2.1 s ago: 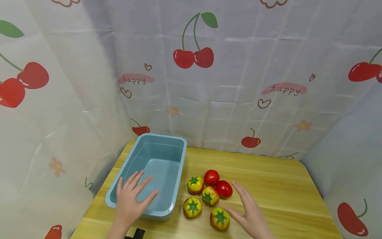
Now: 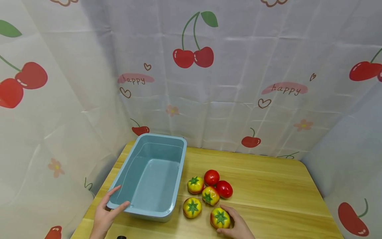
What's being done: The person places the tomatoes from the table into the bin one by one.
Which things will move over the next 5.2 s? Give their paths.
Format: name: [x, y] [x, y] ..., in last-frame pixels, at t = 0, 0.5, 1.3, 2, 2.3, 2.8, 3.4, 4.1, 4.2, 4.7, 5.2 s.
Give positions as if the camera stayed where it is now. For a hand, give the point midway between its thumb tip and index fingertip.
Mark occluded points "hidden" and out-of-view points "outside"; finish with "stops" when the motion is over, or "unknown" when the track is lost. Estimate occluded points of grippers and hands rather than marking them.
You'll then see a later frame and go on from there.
red and yellow tomato: [220, 218] [219, 216] [219, 206] [215, 198] [212, 194] [207, 189] [197, 184] [186, 178] [185, 178] [177, 178] [169, 181]
right hand: [220, 216] [219, 214] [220, 204] [216, 196] [213, 192] [208, 187] [199, 181] [188, 177] [186, 177] [179, 176] [171, 178]

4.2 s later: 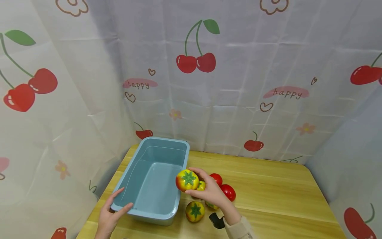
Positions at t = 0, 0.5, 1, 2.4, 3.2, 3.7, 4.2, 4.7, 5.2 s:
red and yellow tomato: [187, 181] [180, 180] [172, 183] [157, 204] stops
right hand: [189, 179] [181, 179] [174, 181] [180, 180] [192, 175] [201, 172] [209, 171] [217, 171] [226, 174]

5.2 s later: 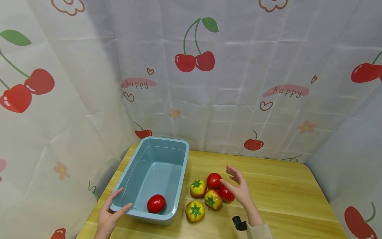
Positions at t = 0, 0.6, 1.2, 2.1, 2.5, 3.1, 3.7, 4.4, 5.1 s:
red and yellow tomato: [226, 193] [226, 193] [226, 193] [227, 193] [228, 193] [230, 190] [228, 185] [223, 177] [215, 172]
right hand: [226, 173] [233, 176] [232, 182] [228, 191] [229, 192] [231, 189] [230, 184] [225, 176] [218, 171]

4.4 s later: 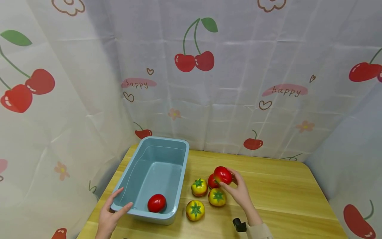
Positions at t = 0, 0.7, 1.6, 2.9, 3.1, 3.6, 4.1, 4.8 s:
red and yellow tomato: [223, 176] [215, 171] [200, 169] [184, 173] [181, 175] [172, 182] [162, 169] [162, 169]
right hand: [225, 175] [218, 170] [203, 169] [186, 172] [183, 173] [179, 177] [182, 176] [192, 176]

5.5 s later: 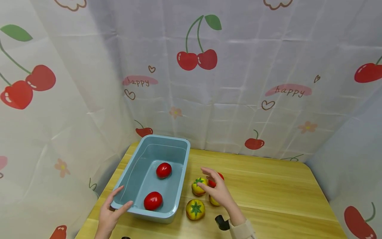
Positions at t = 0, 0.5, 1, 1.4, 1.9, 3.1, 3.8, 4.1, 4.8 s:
right hand: [201, 176] [206, 177] [208, 178] [209, 179] [212, 182] [216, 189] [216, 194] stops

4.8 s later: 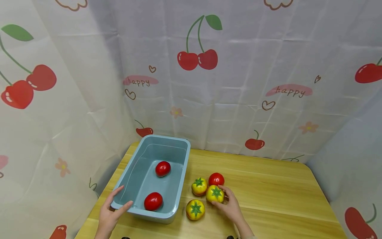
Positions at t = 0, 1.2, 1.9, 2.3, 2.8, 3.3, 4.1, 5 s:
red and yellow tomato: [215, 195] [212, 184] [208, 179] [205, 177] [201, 176] [196, 176] [186, 176] [178, 179]
right hand: [217, 193] [214, 183] [211, 179] [208, 176] [203, 175] [199, 174] [189, 175] [180, 177]

